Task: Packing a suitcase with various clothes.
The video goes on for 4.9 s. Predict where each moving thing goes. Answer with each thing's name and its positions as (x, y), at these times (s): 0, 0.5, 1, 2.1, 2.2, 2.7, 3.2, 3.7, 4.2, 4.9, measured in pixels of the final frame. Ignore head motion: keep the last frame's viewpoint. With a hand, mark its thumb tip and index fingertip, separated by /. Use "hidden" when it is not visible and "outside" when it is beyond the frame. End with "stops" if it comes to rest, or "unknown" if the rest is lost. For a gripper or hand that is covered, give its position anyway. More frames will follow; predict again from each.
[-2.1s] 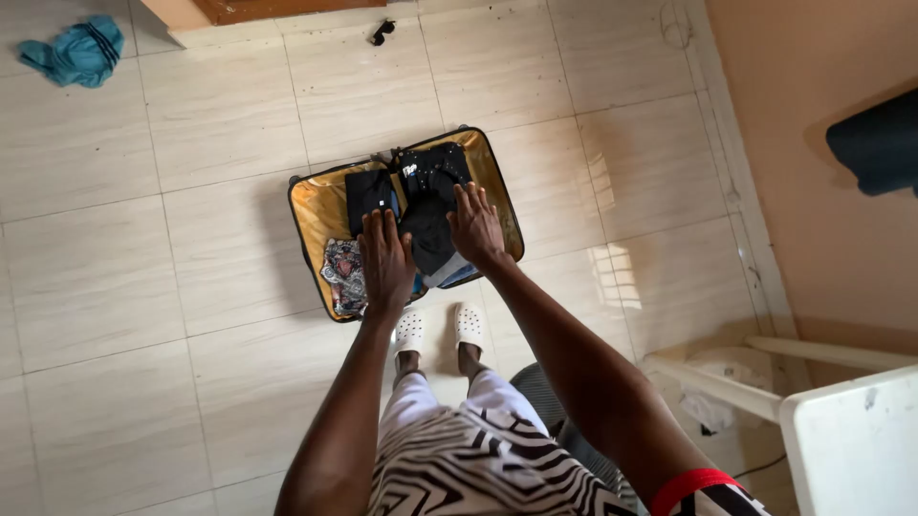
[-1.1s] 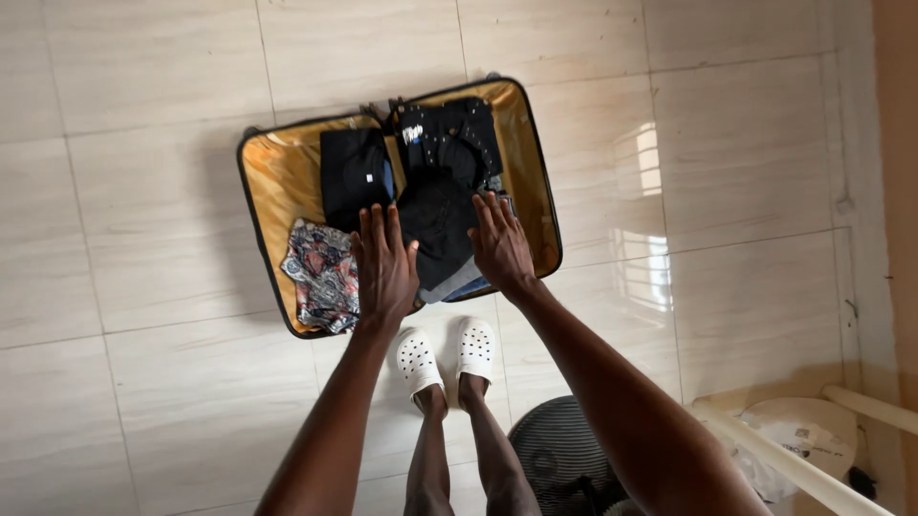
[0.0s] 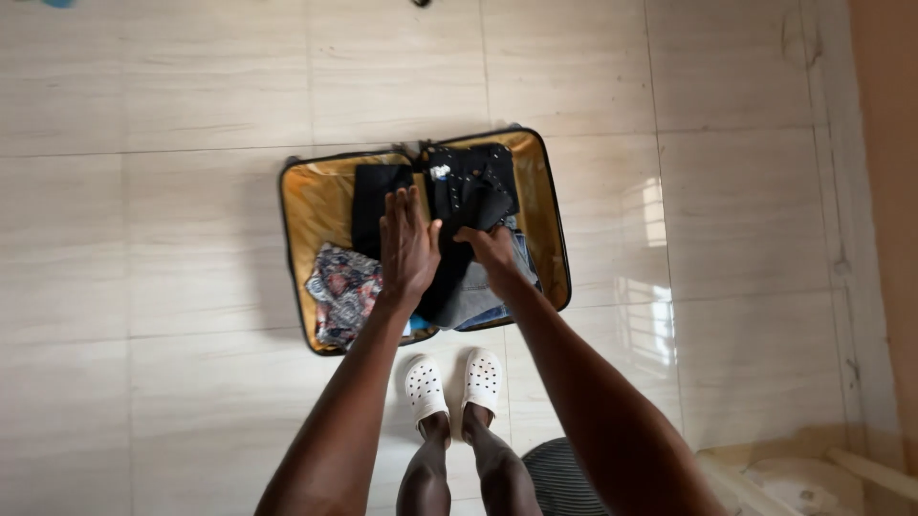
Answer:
black denim shorts: (462, 236) (390, 247) (391, 236) (329, 52) (332, 130) (278, 153) (162, 144) (106, 228) (166, 399) outside
left hand: (438, 219)/(410, 187) (229, 217)/(320, 218) (169, 275)/(220, 331) unknown
right hand: (462, 234)/(463, 237) (375, 321)/(402, 299) outside unknown

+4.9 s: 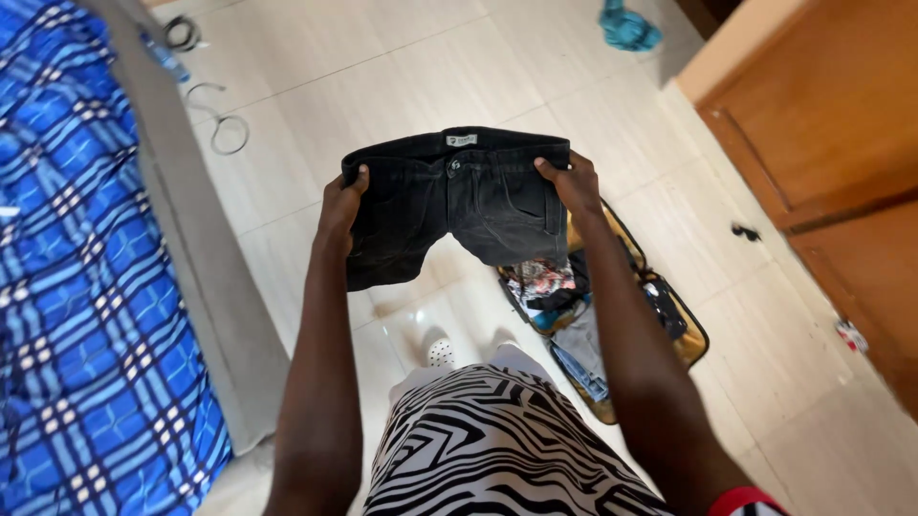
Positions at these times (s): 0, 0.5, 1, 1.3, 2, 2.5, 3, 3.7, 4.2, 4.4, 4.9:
black denim shorts: (452, 201) (390, 223) (342, 217) (290, 219) (68, 273) outside outside outside outside outside outside
left hand: (367, 167)/(370, 175) (291, 231)/(295, 235) (255, 254)/(262, 261) (211, 279)/(221, 284) outside outside outside outside outside outside outside
right hand: (535, 163)/(541, 159) (456, 156)/(456, 155) (387, 124)/(388, 126) (317, 112)/(316, 111) (32, 144)/(34, 142) outside outside outside outside outside outside

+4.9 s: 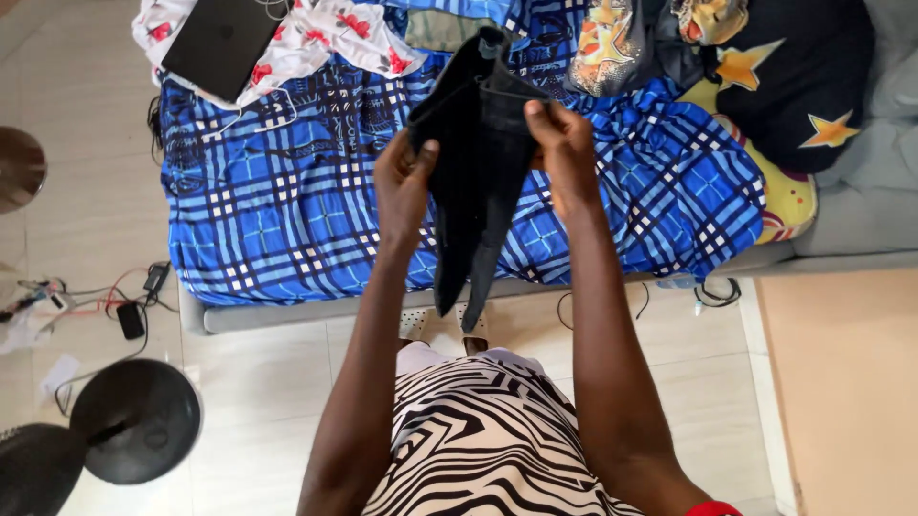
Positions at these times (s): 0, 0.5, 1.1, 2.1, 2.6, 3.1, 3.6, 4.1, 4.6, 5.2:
black denim shorts: (475, 158) (472, 186) (472, 186) (472, 186) (472, 186) hidden hidden hidden hidden hidden
left hand: (435, 141)/(436, 138) (321, 66)/(311, 53) (445, 194)/(441, 183) (369, 333)/(343, 324) outside outside outside outside outside outside
right hand: (536, 102)/(526, 116) (554, 66)/(571, 48) (526, 188)/(526, 173) (387, 290)/(375, 270) (322, 461)/(296, 451) outside outside outside outside outside

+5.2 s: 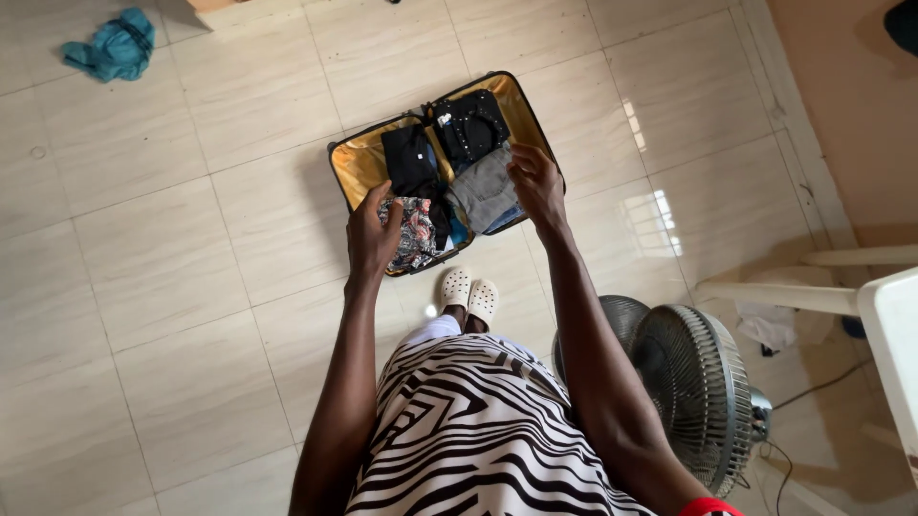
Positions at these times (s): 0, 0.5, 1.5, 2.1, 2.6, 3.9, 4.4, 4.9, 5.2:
grey ripped jeans: (485, 188) (485, 188) (485, 188) (484, 209) (485, 196) (480, 178) (439, 92) (387, 61) (428, 72)
left hand: (400, 200)/(388, 182) (423, 188)/(416, 171) (476, 201)/(460, 182) (485, 202)/(471, 182) (480, 198)/(463, 183) (424, 138)/(448, 145) (405, 99)/(414, 90) (332, 69)/(344, 44) (408, 65)/(415, 51)
right hand: (510, 168)/(513, 152) (524, 170)/(528, 153) (510, 186)/(513, 180) (499, 211)/(507, 218) (485, 191)/(489, 184) (529, 229)/(503, 200) (529, 218)/(511, 205) (561, 165)/(542, 154) (540, 81)/(525, 56)

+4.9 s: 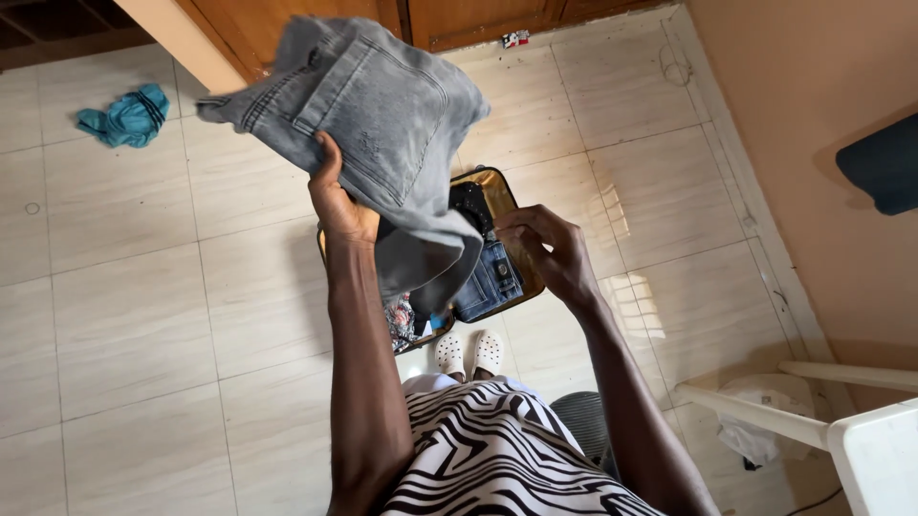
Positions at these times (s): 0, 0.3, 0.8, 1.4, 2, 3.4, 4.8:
grey ripped jeans: (376, 136) (413, 149) (435, 122) (477, 133) (449, 183) (222, 507) outside
left hand: (316, 137)/(332, 118) (385, 139)/(395, 128) (479, 145)/(471, 120) (345, 92)/(363, 127) (309, 139)/(295, 167) outside outside
right hand: (520, 235)/(503, 223) (498, 159)/(485, 137) (465, 80)/(469, 123) (642, 51)/(612, 79) (601, 80)/(610, 135) (185, 387)/(212, 389) outside

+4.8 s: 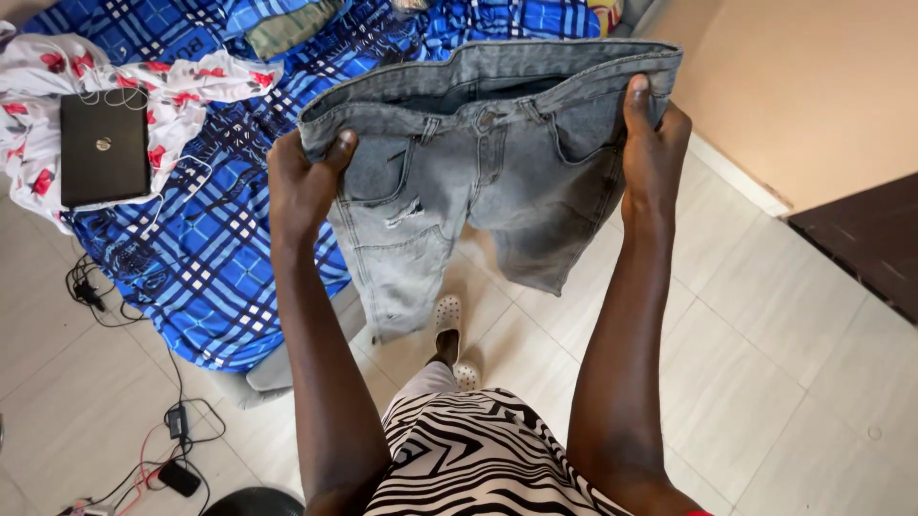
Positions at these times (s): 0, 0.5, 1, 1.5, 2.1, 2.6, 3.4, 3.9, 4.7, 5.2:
grey ripped jeans: (478, 193) (442, 192) (399, 205) (335, 239) (303, 264) (379, 209) stops
left hand: (351, 132)/(348, 135) (321, 134)/(320, 147) (262, 162)/(266, 175) (205, 225)/(210, 241) (140, 229)/(99, 220) (250, 166)/(235, 166) (305, 127)/(282, 129) (347, 225)/(322, 237) (501, 449)/(495, 487) outside
right hand: (639, 77)/(617, 95) (571, 53)/(557, 73) (484, 60)/(480, 82) (385, 74)/(402, 104) (309, 112)/(319, 96) (308, 133)/(309, 115) (302, 98)/(291, 83) (314, 206)/(292, 199) (455, 445)/(408, 458) outside

